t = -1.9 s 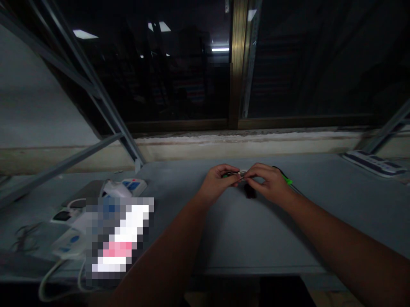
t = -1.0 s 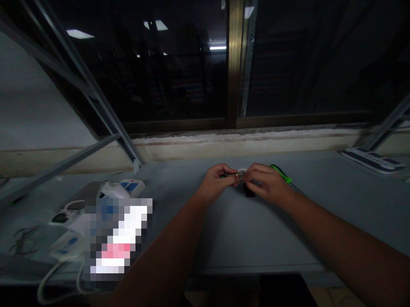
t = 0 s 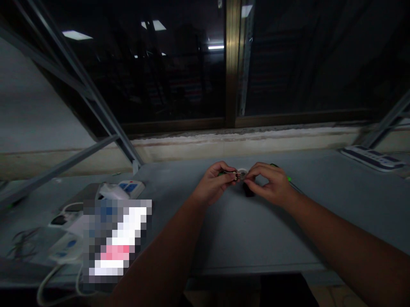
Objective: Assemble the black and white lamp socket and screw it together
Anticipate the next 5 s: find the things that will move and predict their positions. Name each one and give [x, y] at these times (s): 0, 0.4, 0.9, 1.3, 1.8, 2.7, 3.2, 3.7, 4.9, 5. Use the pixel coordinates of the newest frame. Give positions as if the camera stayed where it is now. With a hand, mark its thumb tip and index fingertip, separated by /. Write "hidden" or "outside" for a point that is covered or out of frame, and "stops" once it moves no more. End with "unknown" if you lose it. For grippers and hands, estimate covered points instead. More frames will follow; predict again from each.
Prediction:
black socket base with metal prongs: [228, 175] [227, 175] [225, 175] [226, 176] [227, 175] [227, 174] [216, 169] [219, 172] [234, 178] [236, 177]
black plastic cover: [249, 190] [249, 190] [249, 190] [249, 190] [249, 190] [249, 190] [249, 190] [248, 184] [240, 171] [240, 172]
left hand: [238, 177]/[232, 173] [236, 178]/[229, 174] [235, 178]/[229, 175] [240, 179]/[232, 176] [240, 175]/[232, 173] [239, 175]/[233, 172] [230, 167]/[224, 165] [220, 164]/[223, 165] [234, 171]/[237, 169] [234, 171]/[237, 168]
right hand: [247, 182]/[248, 183] [250, 176]/[251, 178] [249, 181]/[249, 177] [245, 186]/[241, 186] [245, 182]/[241, 182] [244, 182]/[240, 182] [246, 197]/[245, 188] [249, 186]/[241, 186] [249, 177]/[244, 168] [248, 178]/[244, 169]

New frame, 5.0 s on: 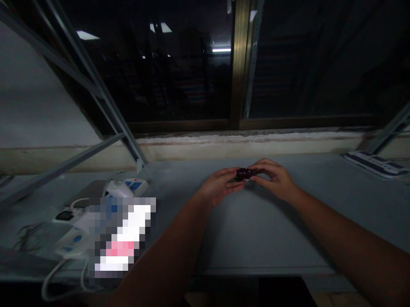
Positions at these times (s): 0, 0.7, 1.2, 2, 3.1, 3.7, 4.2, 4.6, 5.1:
black socket base with metal prongs: [240, 178] [241, 179] [242, 176] [244, 181] [226, 175] [237, 179] [233, 177] [225, 175] [231, 178]
black plastic cover: [245, 173] [245, 175] [246, 174] [247, 179] [229, 173] [240, 177] [235, 176] [228, 173] [236, 176]
left hand: [239, 172]/[241, 170] [241, 171]/[244, 171] [247, 181]/[245, 170] [249, 190]/[247, 179] [235, 179]/[231, 169] [246, 186]/[241, 174] [243, 181]/[240, 177] [233, 178]/[228, 173] [236, 184]/[234, 173]
right hand: [253, 179]/[248, 170] [250, 181]/[246, 172] [250, 181]/[247, 173] [251, 185]/[250, 182] [249, 177]/[251, 178] [252, 172]/[251, 174] [253, 178]/[251, 176] [262, 183]/[260, 181] [263, 187]/[258, 190]

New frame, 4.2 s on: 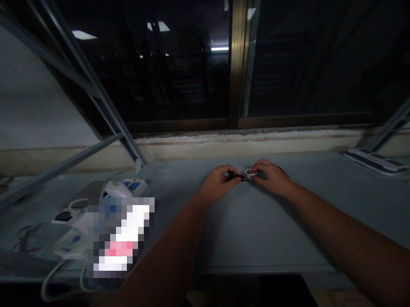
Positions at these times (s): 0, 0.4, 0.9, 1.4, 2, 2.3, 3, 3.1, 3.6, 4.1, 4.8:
black socket base with metal prongs: [231, 177] [224, 174] [230, 177] [234, 178] [239, 182] [240, 183] [241, 183] [240, 182] [239, 180] stops
black plastic cover: [233, 175] [226, 172] [233, 175] [237, 178] [243, 182] [243, 183] [244, 181] [244, 181] [244, 179] stops
left hand: [242, 180]/[239, 176] [232, 177]/[227, 173] [235, 183]/[233, 172] [241, 186]/[239, 174] [252, 194]/[249, 181] [253, 195]/[249, 180] [254, 194]/[246, 176] [254, 192]/[246, 174] [253, 191]/[244, 176] [249, 187]/[240, 173] [249, 186]/[242, 173]
right hand: [252, 177]/[250, 175] [261, 182]/[259, 180] [262, 186]/[257, 189] [257, 176]/[254, 177] [248, 184]/[246, 183] [247, 185]/[246, 184] [249, 185]/[244, 184] [250, 185]/[244, 184] [250, 184]/[240, 177] [254, 178]/[250, 170] [255, 171]/[259, 173]

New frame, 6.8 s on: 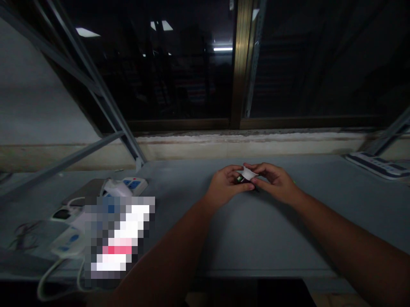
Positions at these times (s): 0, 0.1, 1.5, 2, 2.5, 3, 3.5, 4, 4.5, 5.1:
black socket base with metal prongs: [242, 179] [242, 179] [242, 179] [243, 179] [235, 173] [235, 176] [235, 176] [235, 175] [231, 174] [233, 182]
white round lamp socket: [247, 174] [247, 173] [245, 171] [245, 171] [244, 173] [243, 176] [245, 178] [244, 174] [239, 175] [242, 182]
green and black screwdriver: [291, 179] [291, 179] [291, 179] [291, 179] [291, 179] [291, 179] [291, 179] [291, 179] [282, 172] [291, 147]
left hand: [255, 190]/[245, 171] [255, 189]/[244, 170] [255, 181]/[242, 174] [254, 179]/[240, 171] [249, 183]/[249, 167] [250, 184]/[246, 173] [252, 187]/[244, 175] [249, 184]/[246, 171] [246, 183]/[238, 171] [248, 191]/[249, 178]
right hand: [252, 182]/[252, 178] [253, 183]/[252, 177] [245, 186]/[241, 167] [245, 187]/[240, 168] [252, 186]/[255, 163] [248, 179]/[244, 169] [248, 180]/[249, 174] [250, 174]/[247, 174] [272, 173]/[275, 162] [292, 148]/[309, 129]

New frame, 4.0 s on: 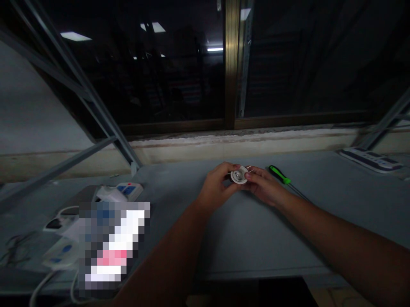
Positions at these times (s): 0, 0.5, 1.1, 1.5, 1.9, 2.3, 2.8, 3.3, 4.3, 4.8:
black socket base with metal prongs: [230, 177] [226, 176] [229, 183] [229, 185] [230, 188] stops
white round lamp socket: [239, 175] [234, 176] [237, 182] [238, 184] [240, 188] stops
green and black screwdriver: [282, 177] [277, 170] [282, 147] [275, 154] [273, 165] [265, 172] [268, 174] [265, 172] [262, 175] [264, 171]
left hand: [244, 185]/[240, 171] [241, 184]/[233, 172] [243, 192]/[244, 178] [243, 194]/[246, 180] [245, 197]/[249, 184] [246, 198]/[249, 188] stops
right hand: [244, 175]/[242, 175] [268, 172]/[271, 161] [284, 147]/[300, 127] [275, 159]/[292, 140] [264, 175]/[289, 154] [263, 182]/[279, 165] [265, 182]/[285, 170] [271, 179]/[282, 167] [271, 180]/[275, 167] [274, 174]/[281, 166]

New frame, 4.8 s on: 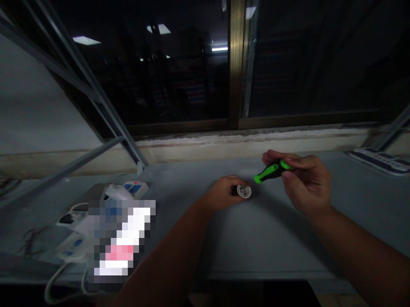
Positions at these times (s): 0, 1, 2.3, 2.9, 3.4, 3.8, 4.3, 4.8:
green and black screwdriver: [269, 172] [269, 171] [270, 173] [267, 169] [278, 171] [273, 176] [271, 176] [268, 177]
right hand: [279, 175]/[286, 167] [278, 176]/[287, 164] [280, 180]/[291, 168] [264, 184]/[285, 159] [272, 185]/[303, 162] [268, 188]/[297, 165] [268, 190]/[293, 166] [265, 191]/[289, 168]

